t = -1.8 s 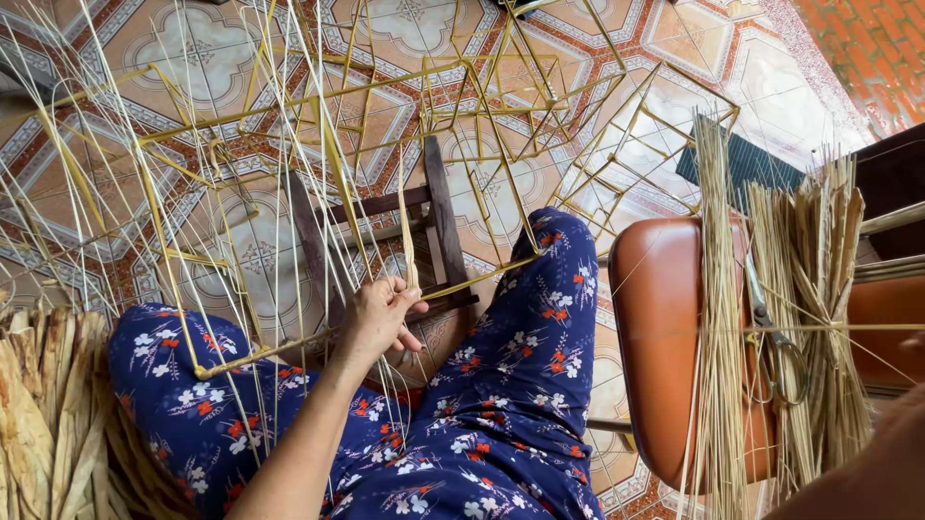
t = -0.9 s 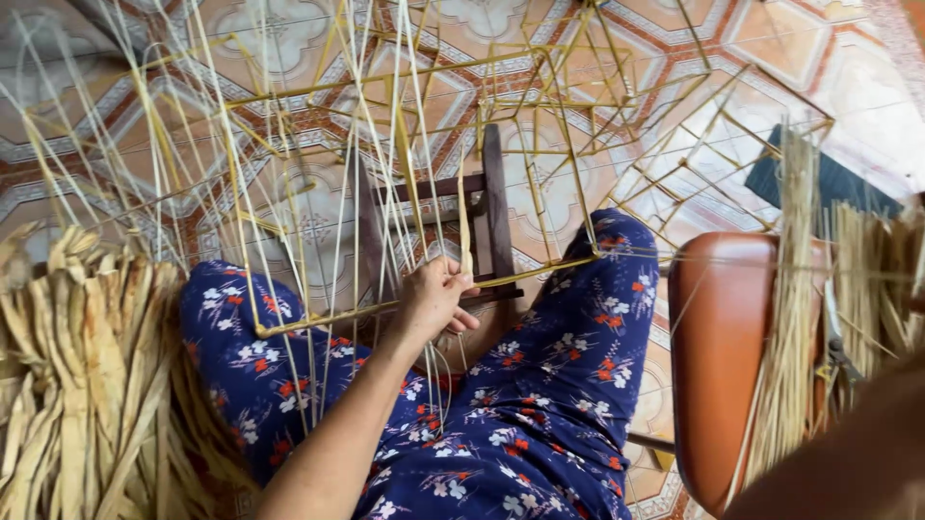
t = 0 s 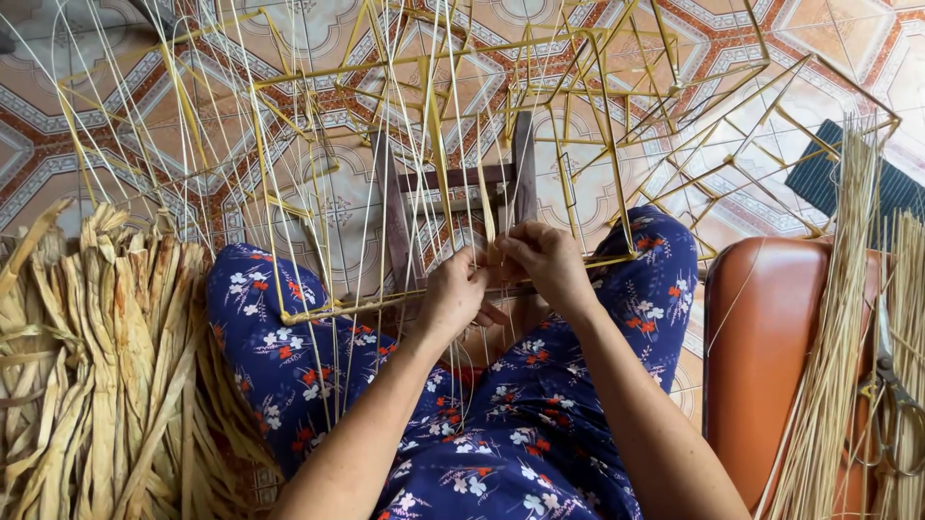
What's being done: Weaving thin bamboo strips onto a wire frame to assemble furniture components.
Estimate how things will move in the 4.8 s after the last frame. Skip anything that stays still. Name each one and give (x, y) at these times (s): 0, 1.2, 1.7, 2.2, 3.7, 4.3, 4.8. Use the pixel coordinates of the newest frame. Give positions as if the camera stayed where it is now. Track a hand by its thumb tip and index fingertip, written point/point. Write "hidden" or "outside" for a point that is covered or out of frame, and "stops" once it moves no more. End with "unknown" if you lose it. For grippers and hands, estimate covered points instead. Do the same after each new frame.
flat dried fiber wrapping strip: (487, 217) (514, 291) (520, 214) (526, 292) (553, 239) (534, 237) (532, 232)
thin bamboo strip: (480, 166) (488, 131) (487, 130) (489, 140) hidden hidden hidden
left hand: (483, 271)/(491, 262) (497, 263)/(502, 277) (504, 270)/(494, 274) (498, 270)/(506, 280) (531, 280)/(530, 289) (517, 280)/(515, 284) (516, 279)/(516, 284)
right hand: (503, 240)/(501, 250) (530, 293)/(530, 290) (575, 268)/(549, 272) (540, 296)/(537, 308) (833, 418)/(832, 418) outside/(920, 425) (905, 413)/(900, 407)

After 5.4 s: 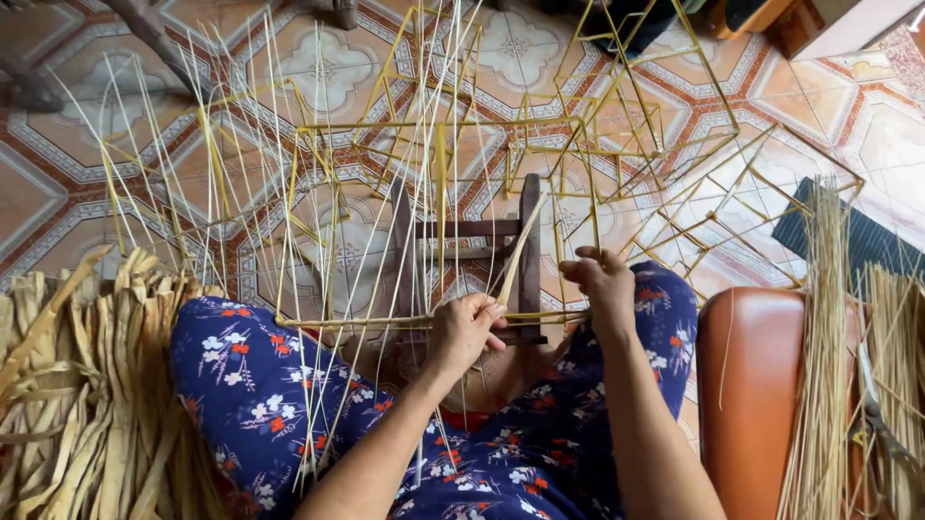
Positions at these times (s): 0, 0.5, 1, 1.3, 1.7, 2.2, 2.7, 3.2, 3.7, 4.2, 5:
yellow wire frame with bamboo strips attached: (441, 224) (449, 232) (457, 239) (454, 241) (453, 237) (454, 228) (446, 228) stops
flat dried fiber wrapping strip: (516, 257) (534, 280) (531, 293) (535, 292) (530, 286) (529, 279) (524, 277) stops
left hand: (499, 304)/(500, 311) (517, 320)/(518, 326) (517, 328)/(518, 335) (519, 332)/(522, 339) (514, 331)/(518, 334) (512, 328)/(515, 331) (504, 325)/(508, 331) stops
right hand: (583, 259)/(586, 250) (619, 266)/(606, 257) (617, 283)/(612, 272) (619, 285)/(614, 273) (662, 319)/(667, 301) (812, 465)/(822, 474) outside outside outside outside outside

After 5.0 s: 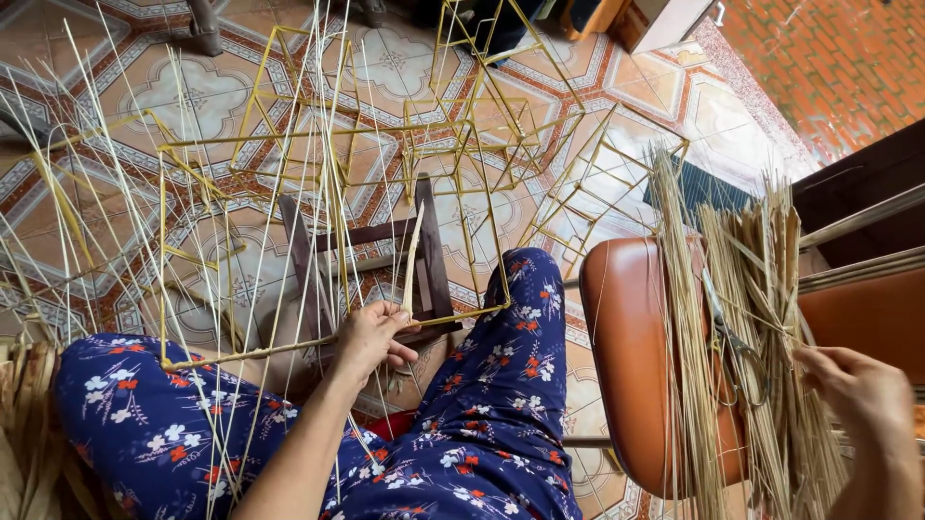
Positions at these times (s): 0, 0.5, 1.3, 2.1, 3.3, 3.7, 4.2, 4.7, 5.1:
yellow wire frame with bamboo strips attached: (327, 235) (334, 228) (332, 217) (331, 214) (334, 218) (336, 222) (331, 217) (350, 222) (323, 228)
flat dried fiber wrapping strip: (410, 264) (416, 254) (404, 251) (392, 254) (434, 276) (432, 272) (437, 320) (451, 282) (434, 276)
thin bamboo strip: (766, 325) (647, 252) (457, 211) (404, 193) (363, 197) (371, 191) (367, 183) hidden hidden
left hand: (403, 314)/(406, 320) (404, 305)/(408, 306) (399, 297)/(402, 296) (394, 297)/(398, 298) (412, 306)/(407, 309) (411, 306)/(412, 318) (388, 297)/(390, 290) (427, 310)/(415, 303) (423, 309)/(422, 316)
right hand: (805, 352)/(805, 358) (717, 213)/(700, 206) (497, 171)/(486, 171) (449, 281)/(443, 293) (464, 295)/(443, 305) (434, 317)/(433, 277) (456, 327)/(450, 341) (473, 276)/(458, 281) (626, 312)/(624, 311)

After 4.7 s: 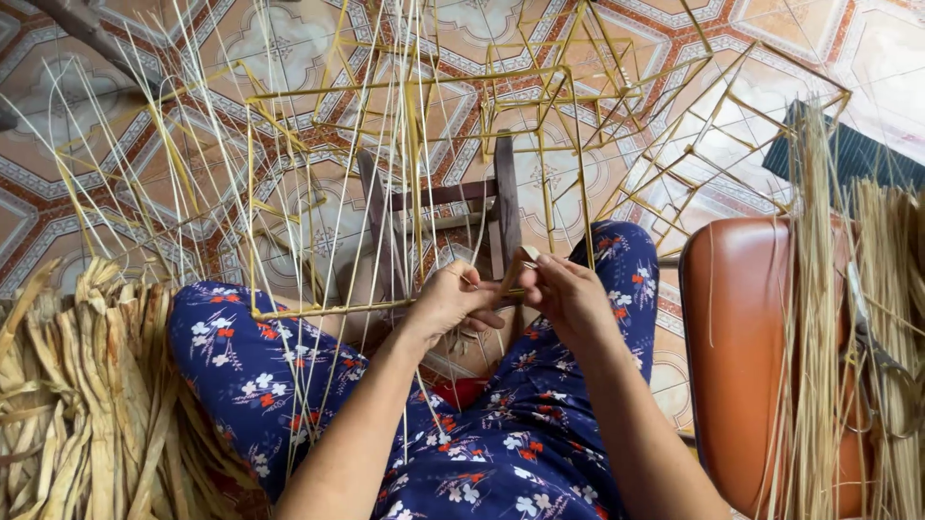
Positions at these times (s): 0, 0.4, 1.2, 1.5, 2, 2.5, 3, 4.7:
yellow wire frame with bamboo strips attached: (419, 191) (391, 195) (399, 196) (399, 196) (397, 196) (397, 197) (401, 196) (406, 190)
flat dried fiber wrapping strip: (520, 263) (502, 253) (507, 251) (506, 253) (506, 253) (507, 254) (510, 250) (508, 234)
thin bamboo strip: hidden hidden (762, 364) (762, 364) (753, 359) (701, 401) (713, 340) hidden
right hand: (545, 258)/(528, 262) (721, 316)/(717, 314) outside (823, 362)/(830, 356) (756, 362)/(767, 365) (899, 366)/(891, 358) (725, 355)/(736, 351) unknown

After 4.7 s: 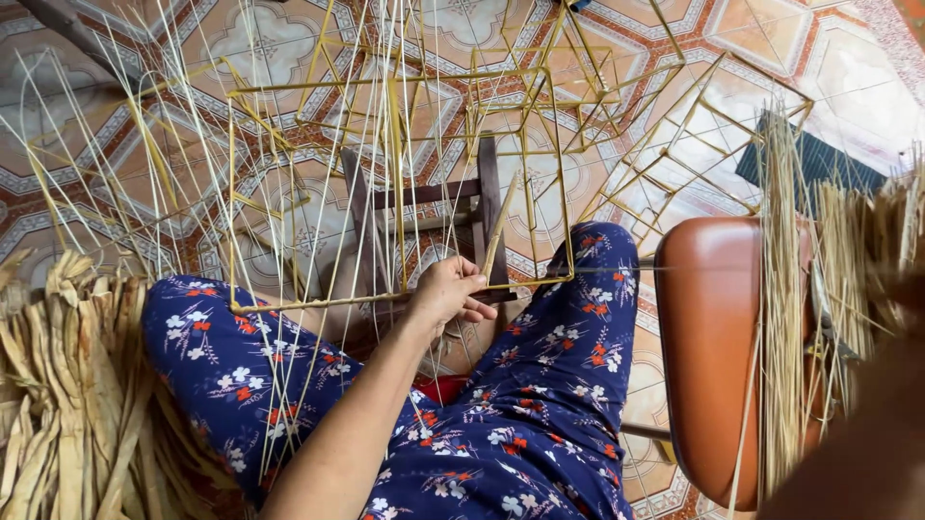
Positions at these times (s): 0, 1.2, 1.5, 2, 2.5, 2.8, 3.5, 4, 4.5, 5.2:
yellow wire frame with bamboo strips attached: (396, 188) (390, 175) (391, 181) (385, 183) (389, 181) (396, 177) (408, 204) (419, 207) (416, 203) (406, 188)
flat dried fiber wrapping strip: (496, 231) (488, 237) (486, 258) (502, 297) (494, 245) (501, 285) (500, 230) (529, 220) (501, 200) (507, 165)
left hand: (482, 275)/(480, 279) (482, 264)/(484, 261) (479, 271)/(494, 275) (479, 266)/(484, 278) (488, 277)/(476, 282) (485, 275)/(480, 287) (483, 262)/(474, 231) (521, 306)/(544, 265) (486, 188)/(479, 180) (488, 193)/(487, 199)

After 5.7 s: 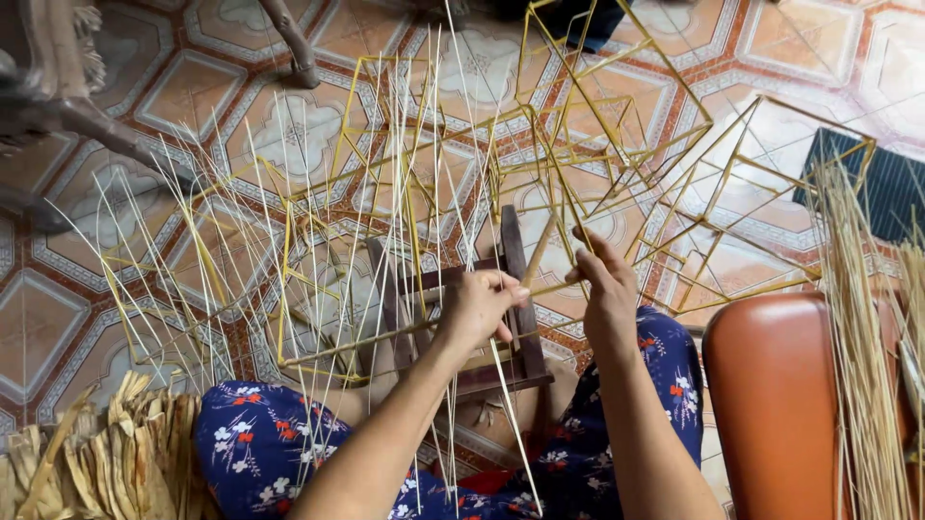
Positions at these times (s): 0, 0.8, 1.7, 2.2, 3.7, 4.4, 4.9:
yellow wire frame with bamboo strips attached: (426, 246) (426, 305) stops
flat dried fiber wrapping strip: (538, 253) (582, 338) stops
thin bamboo strip: hidden hidden (841, 504) (902, 484) outside outside outside
left hand: (523, 290)/(523, 294) (561, 379)/(557, 388) (556, 377)/(553, 381) stops
right hand: (582, 252)/(578, 233) (629, 338)/(624, 315) (849, 462)/(861, 459) (923, 497)/(920, 493) outside outside outside

